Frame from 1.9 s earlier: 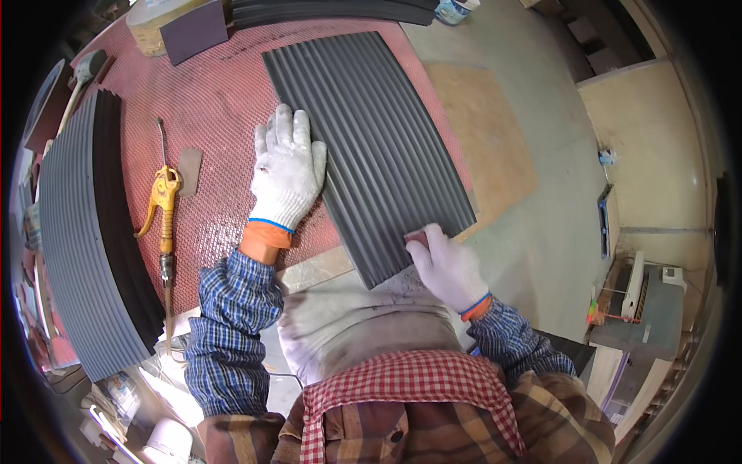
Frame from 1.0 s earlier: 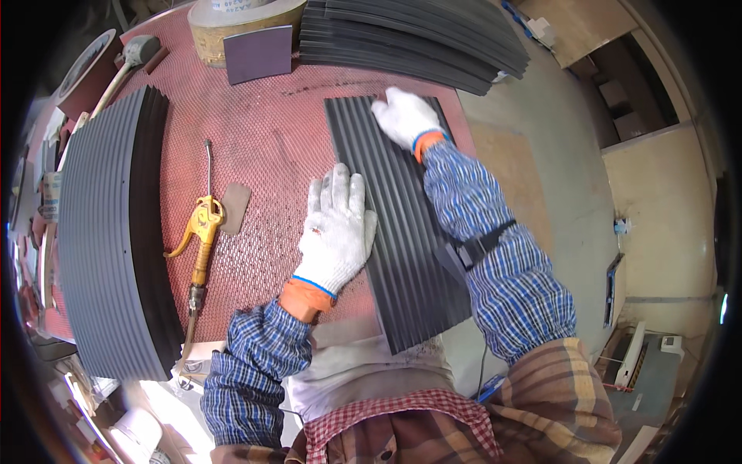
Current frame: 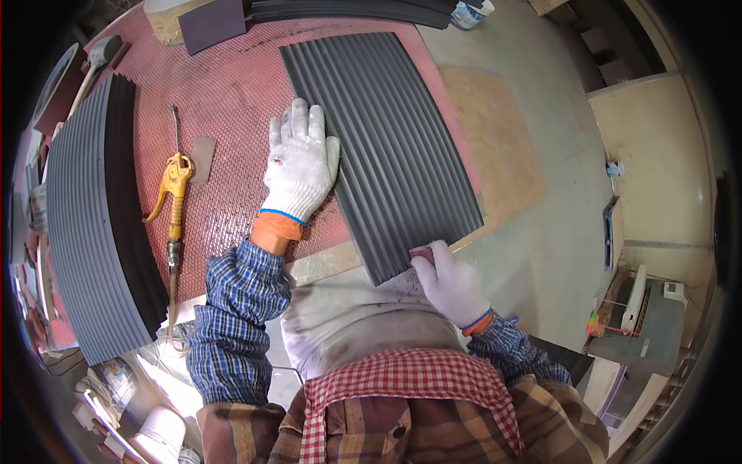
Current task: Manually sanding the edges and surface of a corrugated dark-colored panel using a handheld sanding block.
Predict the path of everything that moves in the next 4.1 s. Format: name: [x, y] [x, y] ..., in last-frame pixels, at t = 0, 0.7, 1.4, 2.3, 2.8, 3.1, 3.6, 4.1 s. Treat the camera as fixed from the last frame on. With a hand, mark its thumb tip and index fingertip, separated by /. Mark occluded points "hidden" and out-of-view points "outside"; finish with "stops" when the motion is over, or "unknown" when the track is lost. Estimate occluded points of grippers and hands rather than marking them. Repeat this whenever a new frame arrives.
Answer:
small reddish-brown sanding block: [421, 253] [421, 250] [422, 248] [352, 112] [355, 118] [357, 121] [412, 276] [385, 202]
dark corrugated panel: [381, 147] [371, 140] [382, 146] [366, 142] [368, 145] [368, 142] [384, 149] [381, 144]
left hand: [331, 138]/[315, 105] [337, 154]/[317, 115] [330, 136]/[313, 103] [331, 145]/[313, 112] [336, 154]/[317, 119] [329, 142]/[312, 109] [323, 142]/[309, 111] [323, 144]/[314, 113]
right hand: [417, 261]/[424, 254] [318, 32]/[336, 32] [418, 256]/[423, 248] [348, 117]/[360, 116] [312, 35]/[327, 35] [355, 128]/[366, 127] [407, 284]/[415, 277] [381, 207]/[393, 204]

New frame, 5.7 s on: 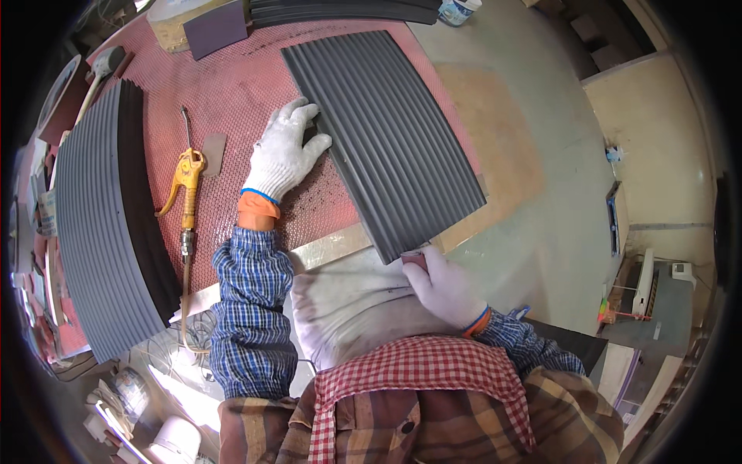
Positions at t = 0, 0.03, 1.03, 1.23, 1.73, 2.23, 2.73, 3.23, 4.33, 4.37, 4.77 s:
small reddish-brown sanding block: [414, 260] [412, 259] [391, 227] [358, 158] [343, 125] [330, 95] [368, 170] [409, 255] [311, 55] [304, 52] [302, 60]
left hand: [325, 139]/[313, 109] [324, 140]/[313, 109] [324, 145]/[312, 111] [324, 146]/[312, 112] [330, 153]/[317, 116] [327, 143]/[315, 112] [327, 145]/[316, 115] [323, 138]/[312, 109] [331, 155]/[316, 121] stops
right hand: [408, 267]/[416, 260] [407, 266]/[414, 260] [390, 231]/[399, 230] [359, 161]/[372, 164] [300, 42]/[310, 45] [328, 96]/[338, 94] [305, 55]/[317, 54] [405, 261]/[413, 254] [301, 66]/[317, 67] [297, 57]/[313, 58] [299, 66]/[311, 65]

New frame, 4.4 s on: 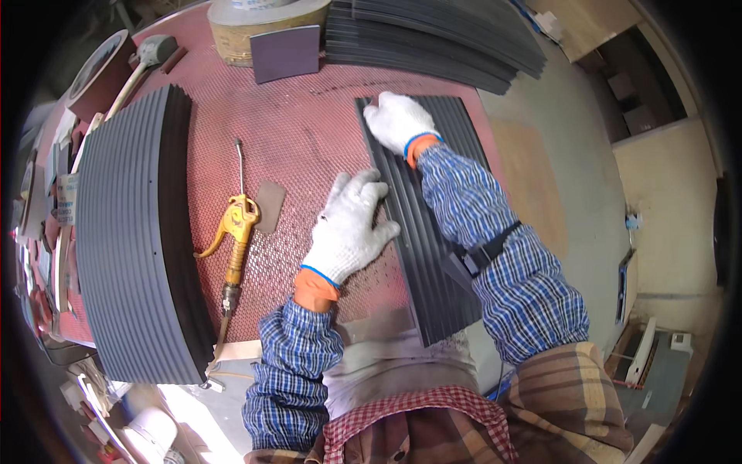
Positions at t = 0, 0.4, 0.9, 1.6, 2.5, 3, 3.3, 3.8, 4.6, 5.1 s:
small reddish-brown sanding block: [374, 102] [371, 111] [434, 325] [431, 318] [388, 172] [462, 303] [510, 265] [484, 272] [352, 199] [251, 112]
dark corrugated panel: [425, 211] [424, 213] [440, 209] [440, 206] [433, 207] [433, 207] [445, 211] [423, 199] stops
left hand: [391, 227]/[381, 189] [388, 225]/[378, 187] [386, 215]/[381, 175] [379, 206]/[377, 168] [357, 179]/[355, 157] [359, 228]/[357, 212] [396, 336]/[390, 308] [360, 330]/[353, 308] [347, 225]/[340, 215] [240, 115]/[233, 113]
right hand: [367, 107]/[381, 109] [369, 118]/[379, 117] [434, 336]/[441, 330] [432, 330]/[439, 326] [393, 182]/[403, 181] [472, 320]/[468, 312] [519, 269]/[512, 267] [495, 280]/[487, 279] [428, 253]/[424, 225] [491, 261]/[495, 247]

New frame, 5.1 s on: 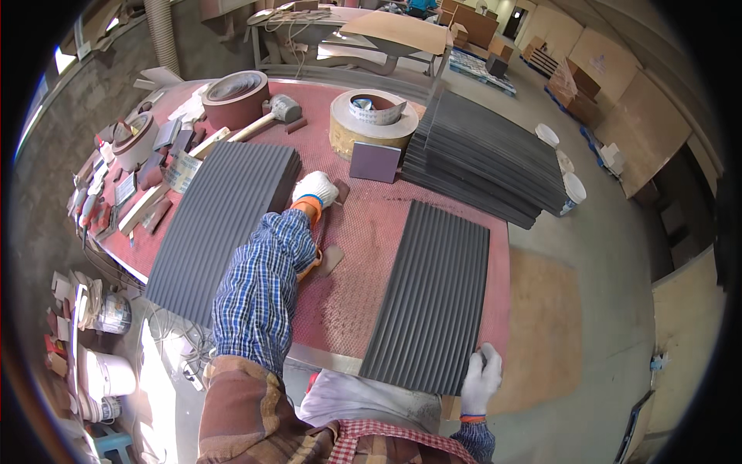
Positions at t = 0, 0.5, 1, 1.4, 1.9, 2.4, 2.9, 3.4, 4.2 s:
purple sanding sponge sheet: [374, 162] [377, 163] [364, 199] [303, 306] [297, 314] [265, 325] [345, 360] [403, 353] [422, 377]
thin brown backing card: [330, 260] [330, 260] [330, 260] [330, 262] [329, 264] [329, 266] [398, 322] [451, 341] [452, 370]
left hand: [333, 191]/[327, 187] [357, 159]/[346, 157] [319, 197]/[316, 187] [267, 311]/[250, 280] [259, 319]/[253, 295] [228, 331]/[226, 312] [311, 374]/[318, 375] [361, 372]/[356, 356] [418, 363]/[418, 352]
right hand: [479, 358]/[485, 348] [478, 365]/[481, 359] [462, 329]/[465, 320] [344, 260]/[340, 238] [337, 280]/[347, 264] [334, 279]/[347, 260] [388, 330]/[380, 326] [448, 336]/[437, 321] [452, 367]/[448, 367]

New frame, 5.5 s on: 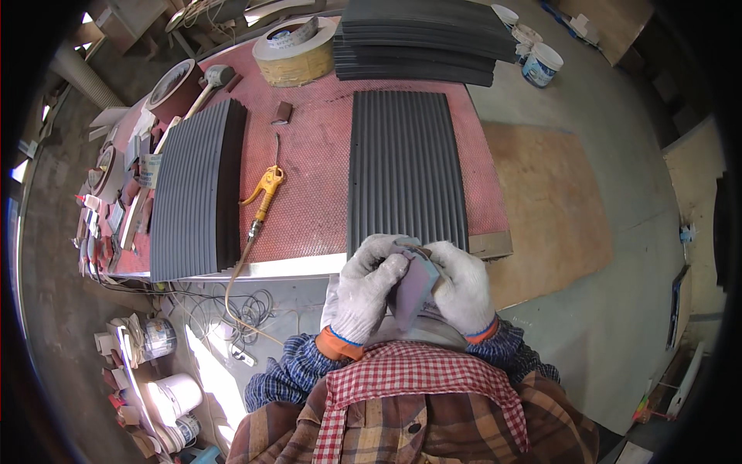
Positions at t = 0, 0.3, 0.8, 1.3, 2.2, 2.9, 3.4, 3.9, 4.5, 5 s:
purple sanding sponge sheet: [412, 284] [407, 251] [419, 267] [421, 256] [487, 252] [471, 244] [465, 240] stops
yellow air blow gun: [269, 186] [269, 186] [269, 186] [269, 186] [267, 185] [346, 309] [290, 303] [302, 208] [414, 173] [359, 298]
left hand: [398, 260]/[403, 244] [387, 240]/[383, 222] [396, 251]/[384, 219] [417, 265]/[404, 251] [264, 206]/[256, 188] [341, 327]/[339, 299] [294, 319]/[285, 298] [303, 225]/[288, 214] [402, 187]/[388, 178] [352, 318]/[345, 298]
right hand: [421, 265]/[418, 251] [389, 286]/[423, 218] [413, 247]/[408, 236] [419, 240]/[410, 234] [503, 228]/[485, 231] [479, 220]/[469, 218] [469, 216]/[459, 214] stops

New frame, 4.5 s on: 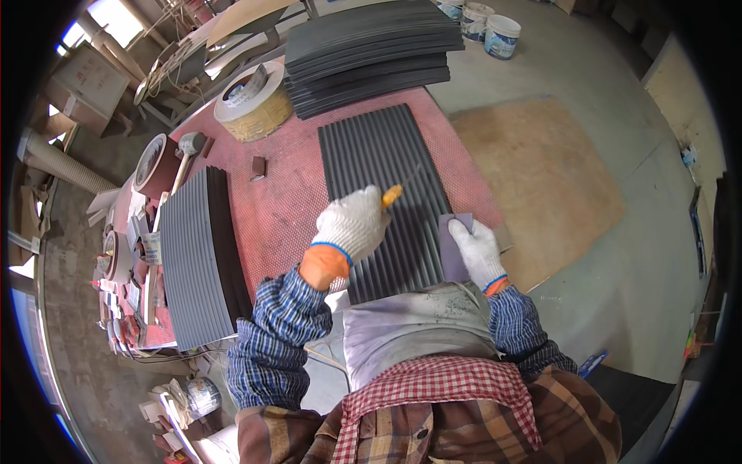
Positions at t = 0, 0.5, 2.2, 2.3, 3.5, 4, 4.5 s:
purple sanding sponge sheet: [454, 246] [456, 242] [503, 252] [503, 252] [482, 260] [462, 275] [449, 279]
yellow air blow gun: [387, 198] [365, 333] [369, 335] [364, 341] [259, 232] [280, 232] [280, 232]
left hand: [382, 213]/[367, 208] [364, 350]/[354, 331] [363, 347]/[350, 338] [355, 354]/[345, 344] [276, 234]/[251, 231] [433, 290]/[425, 278] [447, 290]/[437, 290]
right hand: [453, 222]/[445, 224] [455, 218]/[447, 220] [501, 226]/[494, 227] [500, 227]/[493, 228] [476, 238]/[473, 237] [458, 252]/[451, 250] [441, 262]/[435, 253]

